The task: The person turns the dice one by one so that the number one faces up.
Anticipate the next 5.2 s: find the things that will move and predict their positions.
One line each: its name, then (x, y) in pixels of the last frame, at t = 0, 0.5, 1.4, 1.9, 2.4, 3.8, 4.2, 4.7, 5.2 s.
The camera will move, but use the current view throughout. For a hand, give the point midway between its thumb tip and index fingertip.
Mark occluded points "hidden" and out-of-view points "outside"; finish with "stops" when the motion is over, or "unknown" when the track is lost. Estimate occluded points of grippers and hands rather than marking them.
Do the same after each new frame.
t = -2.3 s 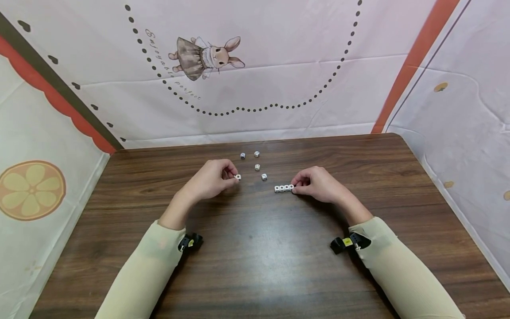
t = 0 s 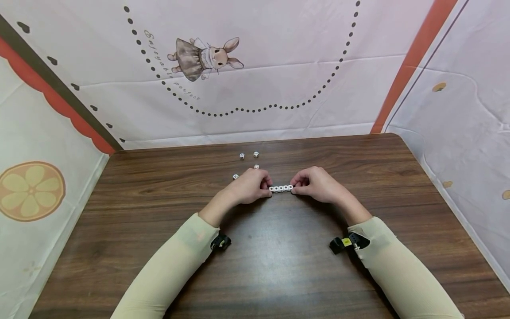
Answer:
left hand: (268, 191) (259, 183) (231, 177) (233, 178) (233, 176) (228, 177) stops

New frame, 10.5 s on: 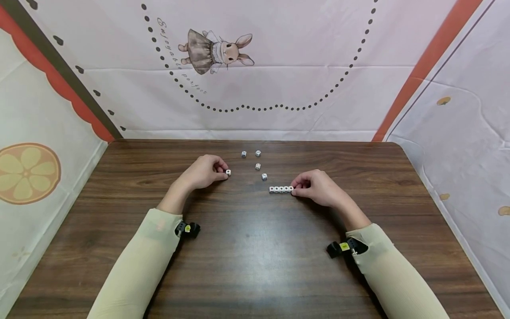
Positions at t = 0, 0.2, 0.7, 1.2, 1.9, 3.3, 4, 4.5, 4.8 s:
small white die: (228, 172) (228, 172) (236, 175) (249, 182) (262, 187) (267, 189) stops
left hand: (223, 174) (223, 174) (231, 178) (244, 184) (257, 189) (263, 190) (261, 176) (262, 179) (255, 178)

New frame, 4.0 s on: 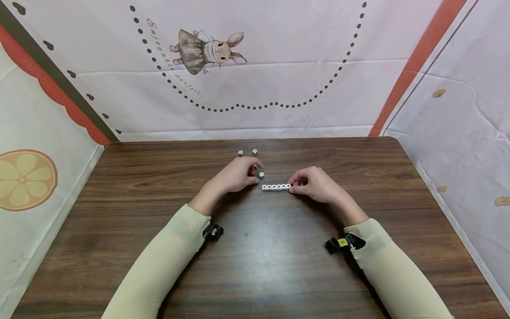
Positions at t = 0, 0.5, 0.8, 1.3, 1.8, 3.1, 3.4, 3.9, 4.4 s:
small white die: (261, 175) (260, 175) (252, 175) (235, 168) (227, 169) stops
left hand: (258, 175) (259, 177) (251, 177) (232, 169) (224, 170) stops

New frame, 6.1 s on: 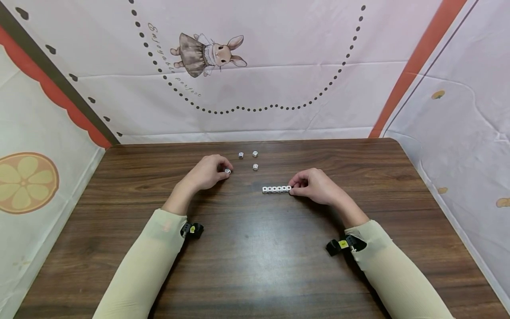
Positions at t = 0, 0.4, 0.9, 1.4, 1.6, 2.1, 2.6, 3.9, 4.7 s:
small white die: (227, 171) (229, 169) (228, 171) (227, 171) (227, 171) (229, 173) (239, 179) (258, 188) (260, 189)
left hand: (227, 172) (226, 170) (224, 171) (223, 172) (223, 173) (225, 174) (235, 181) (254, 191) (256, 192)

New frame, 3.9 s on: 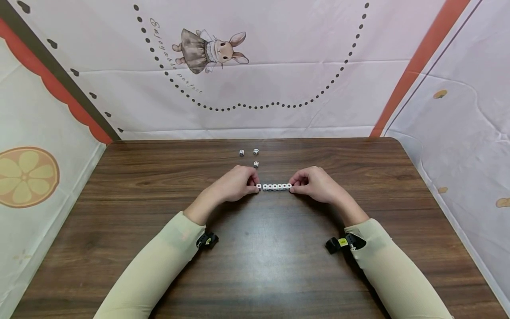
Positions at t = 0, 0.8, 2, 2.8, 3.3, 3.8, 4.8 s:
small white die: (256, 164) (256, 164) (256, 164) (252, 168) (243, 168) (239, 169) (238, 167)
left hand: (255, 189) (257, 190) (251, 164) (251, 170) (241, 170) (236, 170) (235, 169)

